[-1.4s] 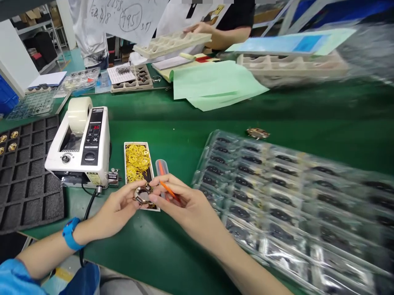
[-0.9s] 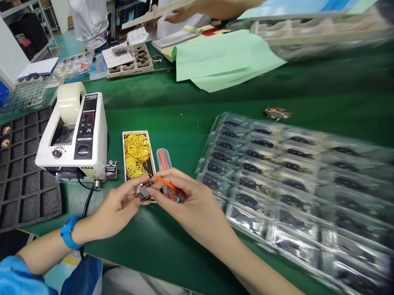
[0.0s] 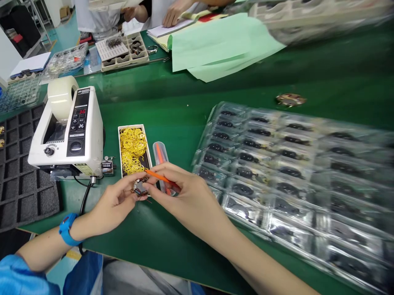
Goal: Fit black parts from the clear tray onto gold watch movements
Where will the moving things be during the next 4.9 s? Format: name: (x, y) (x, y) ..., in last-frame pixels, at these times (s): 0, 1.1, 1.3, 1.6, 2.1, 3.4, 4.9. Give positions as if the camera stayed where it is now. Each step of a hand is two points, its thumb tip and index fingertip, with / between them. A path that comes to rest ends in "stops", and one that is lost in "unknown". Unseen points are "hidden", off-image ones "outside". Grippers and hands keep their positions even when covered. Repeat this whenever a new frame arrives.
gold watch movement: (141, 187) (136, 186) (135, 188) (131, 187) (136, 191) (134, 191) (137, 188)
orange stick tool: (161, 179) (149, 181) (156, 208) (165, 217) (163, 203) (181, 207) (164, 191)
left hand: (138, 194)/(147, 174) (140, 187)/(140, 182) (130, 187)/(134, 188) (140, 188)/(126, 184) (143, 192)/(143, 180) (141, 183)/(132, 183) (141, 185)/(134, 195)
right hand: (147, 181)/(147, 190) (141, 182)/(143, 193) (146, 194)/(142, 196) (147, 203)/(129, 203) (144, 189)/(135, 189) (154, 187)/(152, 183) (145, 184)/(157, 205)

